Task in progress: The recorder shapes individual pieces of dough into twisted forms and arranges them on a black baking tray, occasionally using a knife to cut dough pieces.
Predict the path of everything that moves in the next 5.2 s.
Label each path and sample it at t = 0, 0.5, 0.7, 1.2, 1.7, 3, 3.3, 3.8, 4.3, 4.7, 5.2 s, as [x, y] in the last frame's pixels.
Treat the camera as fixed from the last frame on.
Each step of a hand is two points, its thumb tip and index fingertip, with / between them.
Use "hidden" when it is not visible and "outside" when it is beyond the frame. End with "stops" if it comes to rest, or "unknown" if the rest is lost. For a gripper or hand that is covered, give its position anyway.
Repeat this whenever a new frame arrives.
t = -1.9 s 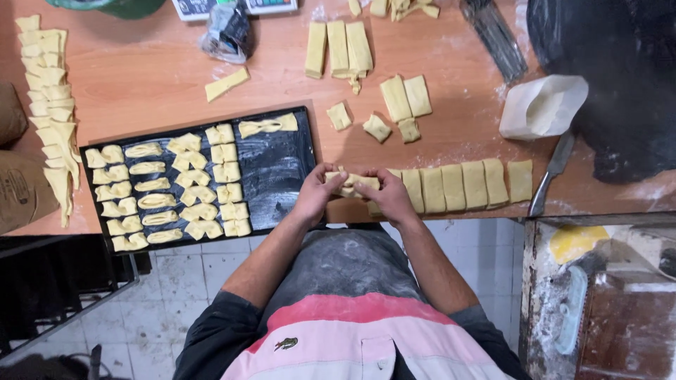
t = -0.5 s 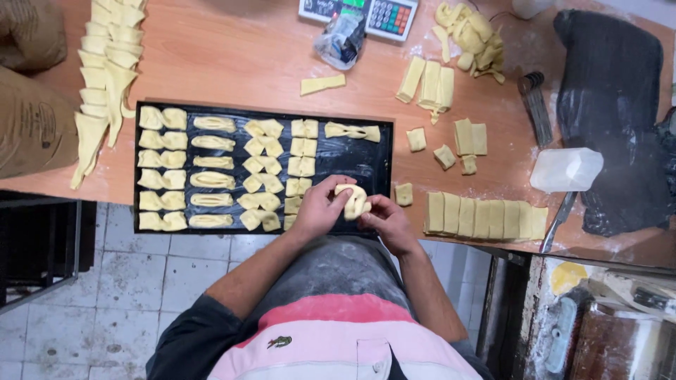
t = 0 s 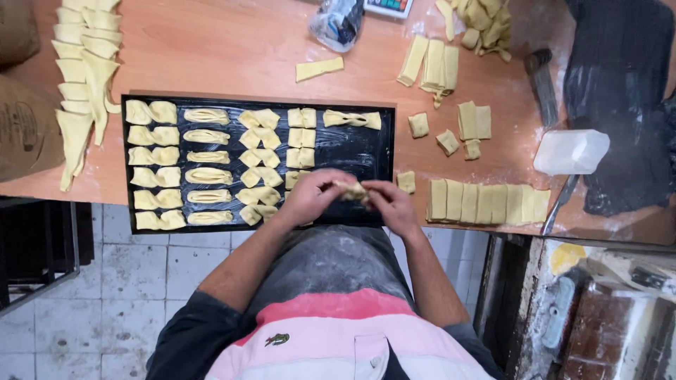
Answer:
slit dough piece: [353, 191] [339, 143] [340, 141] [340, 141] [345, 144] stops
slit dough piece: [406, 182] [406, 182] [406, 182] [406, 182] [389, 190] [376, 209] [397, 209] [408, 217] [400, 210] [373, 193] [342, 155]
left hand: [340, 186]/[347, 179] [321, 137]/[317, 128] [321, 134]/[316, 127] [315, 135]/[311, 132] [358, 188]/[364, 172] [378, 213]/[376, 203] [397, 225]/[400, 214] [405, 218]/[403, 209] [391, 206]/[390, 203] [354, 187]/[355, 181] [322, 154]/[316, 150]
right hand: [371, 194]/[365, 184] [362, 140]/[363, 135] [361, 137]/[363, 131] [396, 168]/[398, 157] [391, 192]/[393, 178] [382, 211]/[389, 190] [390, 210]/[392, 200] [419, 225]/[409, 207] [418, 227]/[427, 219] [401, 202]/[401, 188] [365, 158]/[366, 151]

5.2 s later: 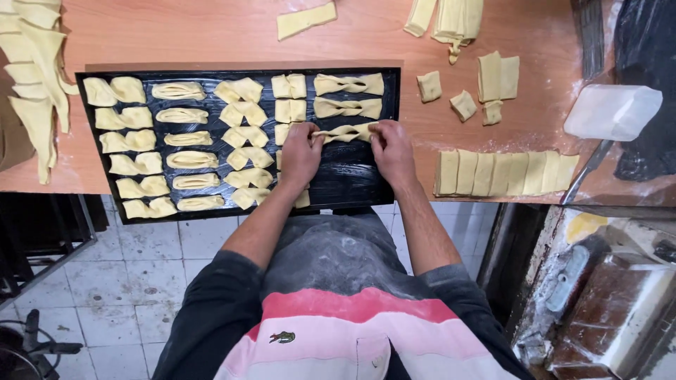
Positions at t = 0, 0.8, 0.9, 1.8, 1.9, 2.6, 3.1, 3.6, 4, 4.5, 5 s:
slit dough piece: [345, 133] [352, 147] stops
slit dough piece: [429, 87] [419, 94] [416, 93] [412, 166] [414, 169] [401, 169] [432, 178] [407, 179] [371, 195] [352, 162] [349, 164]
left hand: [322, 135]/[315, 130] [320, 165]/[320, 156] [340, 185]/[339, 173] [409, 179]/[410, 163] [409, 182]/[410, 163] [394, 167]/[388, 162] [426, 201]/[440, 186] [397, 170]/[396, 162] [344, 192]/[344, 185] [327, 162]/[325, 156] [320, 165]/[320, 156]
right hand: [372, 137]/[372, 129] [417, 100]/[426, 77] [422, 107]/[427, 94] [425, 173]/[421, 164] [429, 164]/[421, 162] [425, 172]/[421, 158] [414, 178]/[414, 159] [420, 191]/[411, 169] [386, 194]/[389, 184] [374, 159]/[382, 151] [405, 144]/[409, 140]

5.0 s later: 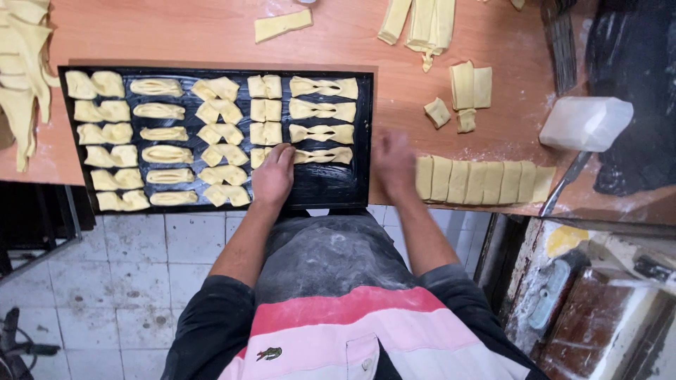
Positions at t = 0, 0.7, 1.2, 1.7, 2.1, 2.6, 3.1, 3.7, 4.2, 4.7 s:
slit dough piece: [437, 112] [380, 165] [390, 174] [384, 162] [401, 173] [365, 183] [321, 188] [320, 174] [316, 186] [316, 186]
slit dough piece: [466, 120] [466, 120] [466, 120] [466, 120] [466, 120] [466, 120] [466, 120] [466, 120] [461, 113] [352, 183]
left hand: [292, 156]/[293, 147] [368, 169]/[372, 145] [375, 160]/[367, 152] [374, 172]/[373, 149] [381, 189]/[395, 170] [344, 171]/[344, 159] [299, 185]/[299, 177] [298, 170]/[295, 166] [305, 188]/[305, 181] [346, 183]/[348, 160]
right hand: [379, 139]/[383, 135] [385, 160]/[383, 142] [396, 171]/[394, 156] [393, 170]/[391, 151] [382, 178]/[380, 154] [374, 195]/[366, 170] [343, 183]/[348, 176] [343, 171]/[348, 162] [458, 111]/[473, 110] [354, 178]/[350, 167]

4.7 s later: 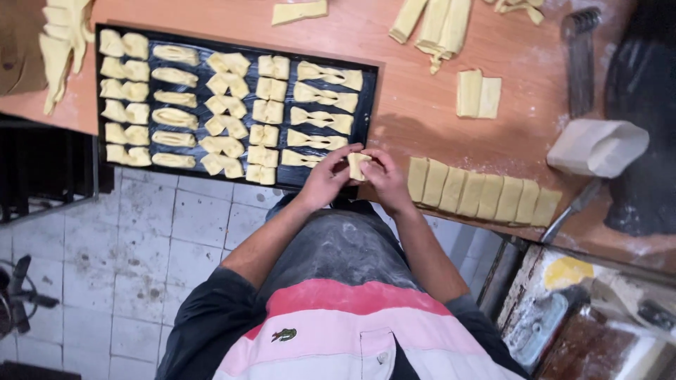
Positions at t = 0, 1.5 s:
slit dough piece: [358, 166] [294, 230]
left hand: [354, 169]/[359, 146] [302, 214]/[312, 201]
right hand: [363, 165]/[360, 154] [329, 216]/[326, 198]

